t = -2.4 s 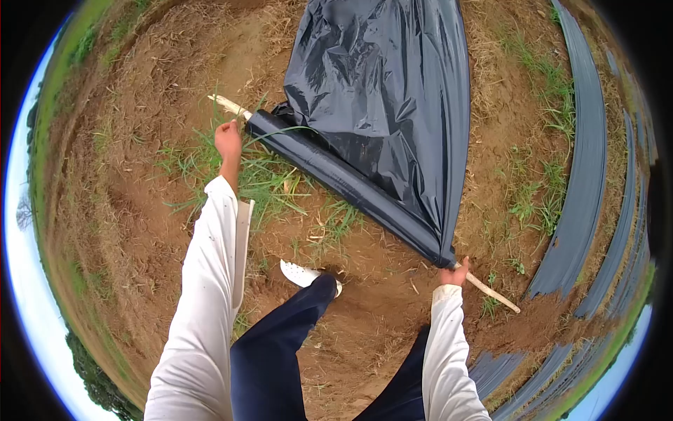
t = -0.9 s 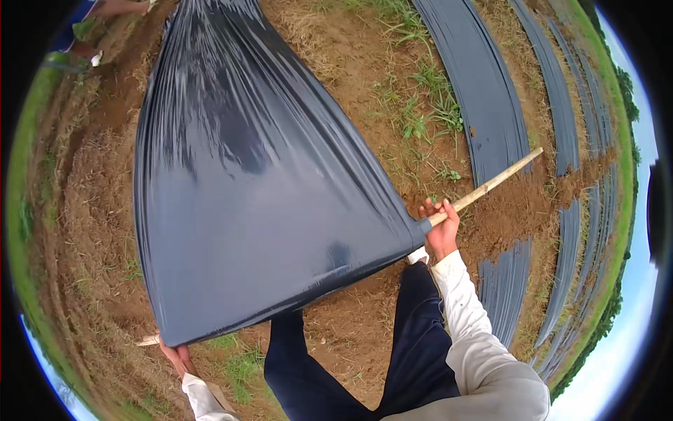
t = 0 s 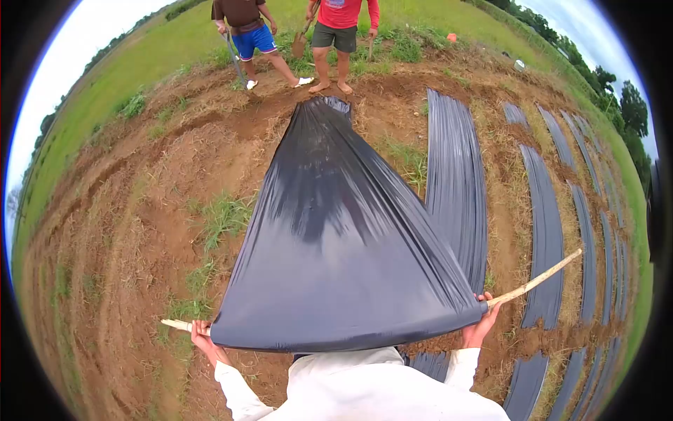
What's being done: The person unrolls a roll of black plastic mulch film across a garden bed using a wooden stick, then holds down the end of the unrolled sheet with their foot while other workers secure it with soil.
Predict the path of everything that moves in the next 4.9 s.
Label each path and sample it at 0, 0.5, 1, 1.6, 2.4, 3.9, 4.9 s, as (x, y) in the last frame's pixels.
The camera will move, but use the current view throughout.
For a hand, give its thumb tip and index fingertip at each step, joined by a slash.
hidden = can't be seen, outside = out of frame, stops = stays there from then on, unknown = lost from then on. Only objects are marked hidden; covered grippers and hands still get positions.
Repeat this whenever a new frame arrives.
black plastic mulch roll on a wooden stick: (352, 336) (331, 411) outside outside outside hidden hidden
left hand: (192, 320)/(196, 328) (197, 379)/(204, 387) (188, 403)/(191, 408) outside outside unknown
right hand: (501, 303)/(487, 295) (500, 369)/(487, 378) (462, 414)/(451, 420) outside outside unknown

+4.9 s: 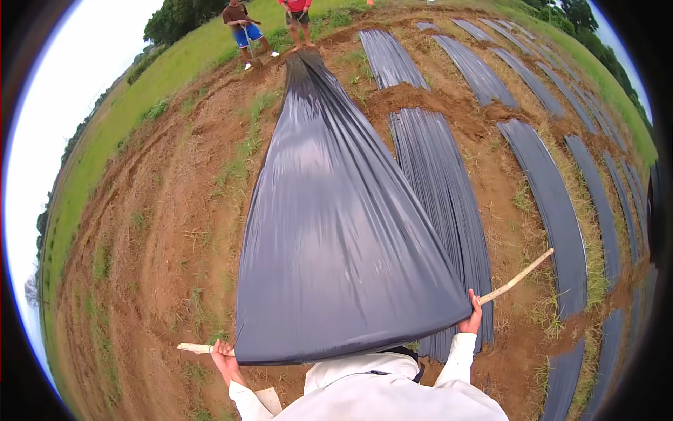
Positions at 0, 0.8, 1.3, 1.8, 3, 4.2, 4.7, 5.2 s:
black plastic mulch roll on a wooden stick: (357, 341) (335, 388) (321, 414) outside outside (272, 415) (275, 413) (277, 414)

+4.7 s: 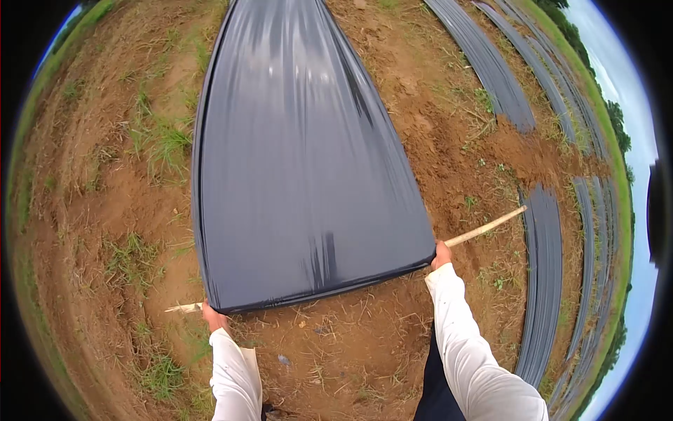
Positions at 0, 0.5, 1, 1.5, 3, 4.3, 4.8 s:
black plastic mulch roll on a wooden stick: (328, 288) (334, 288) (327, 285) (330, 296) (344, 384) (340, 375) (337, 371)
left hand: (204, 297)/(209, 293) (203, 300)/(208, 297) (199, 299)/(206, 294) (200, 307)/(205, 302) (235, 397)/(241, 392) (231, 384)/(234, 383) (228, 378)/(233, 373)
right hand: (435, 240)/(430, 239) (431, 237)/(430, 242) (433, 236)/(431, 240) (439, 243)/(437, 243) (436, 332)/(435, 332) (436, 324)/(435, 326) (436, 324)/(436, 327)

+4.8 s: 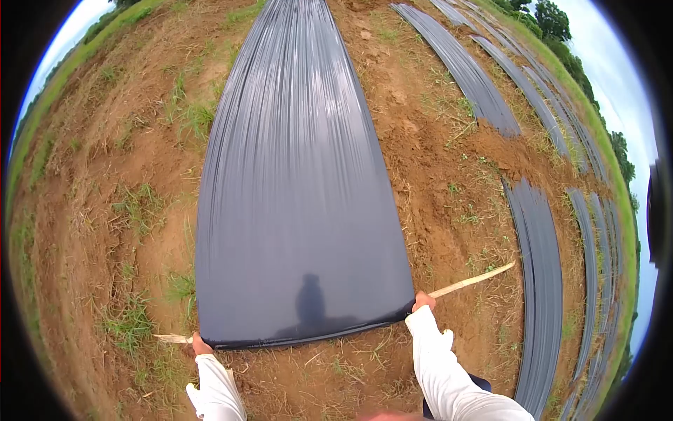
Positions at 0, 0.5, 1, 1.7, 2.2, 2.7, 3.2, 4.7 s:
black plastic mulch roll on a wooden stick: (310, 334) (337, 340) (355, 391) (327, 394) (319, 388) (313, 385) (321, 382) (339, 374)
left hand: (196, 329)/(202, 328) (200, 333)/(205, 328) (209, 392)/(203, 386) (201, 384)/(206, 381) (208, 384)/(207, 381) (203, 372)/(208, 373) (202, 364)/(208, 367) (331, 357)/(300, 376)
right hand: (420, 294)/(421, 298) (445, 297)/(445, 297) (453, 341)/(455, 340) (420, 355)/(420, 355) (423, 351)/(423, 354) (425, 349)/(424, 354) (422, 348)/(423, 353) (418, 347)/(418, 352)

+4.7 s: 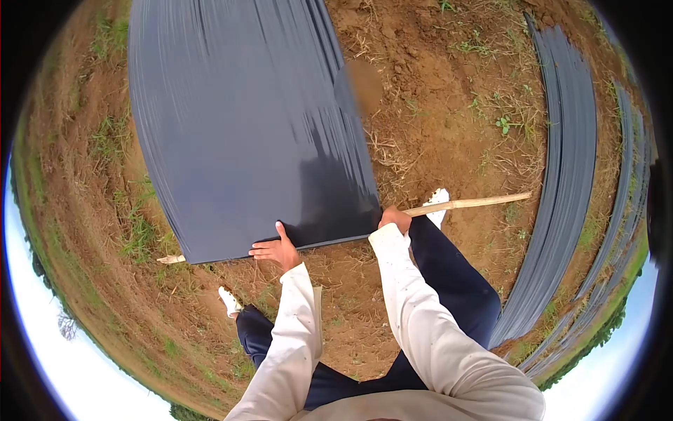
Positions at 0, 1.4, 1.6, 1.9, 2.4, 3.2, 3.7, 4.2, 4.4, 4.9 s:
black plastic mulch roll on a wooden stick: (286, 244) (267, 240) (267, 240) (267, 240) (267, 240) (284, 233) (278, 233) (271, 232) stops
left hand: (275, 226)/(252, 248) (279, 162)/(250, 171) (257, 115)/(229, 121) unknown
right hand: (392, 210)/(392, 216) (408, 212)/(408, 210) (500, 218)/(499, 216) (589, 224)/(587, 217) (479, 280)/(476, 276) (464, 192)/(464, 198) (454, 192)/(452, 194) (451, 243)/(449, 242) (505, 263)/(503, 265) (610, 260)/(610, 268)

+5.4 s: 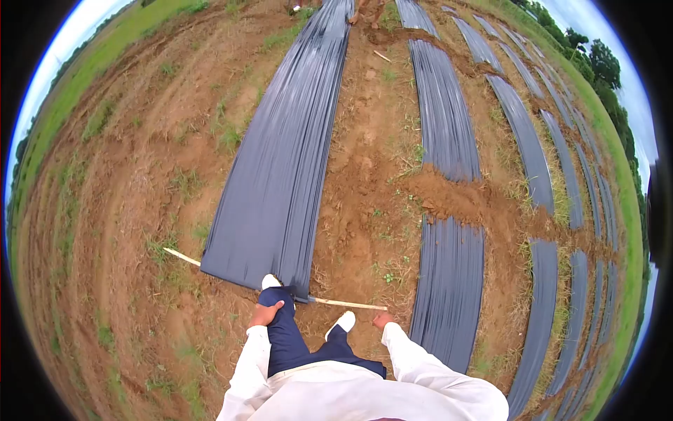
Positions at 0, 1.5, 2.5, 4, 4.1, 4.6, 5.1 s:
left hand: (282, 302)/(259, 304) (271, 289)/(256, 293) unknown
right hand: (374, 320)/(377, 319) (365, 337)/(366, 336) (357, 333)/(358, 333) (271, 347)/(278, 357) (271, 343)/(276, 354) (280, 335)/(280, 347) (280, 334)/(279, 345)

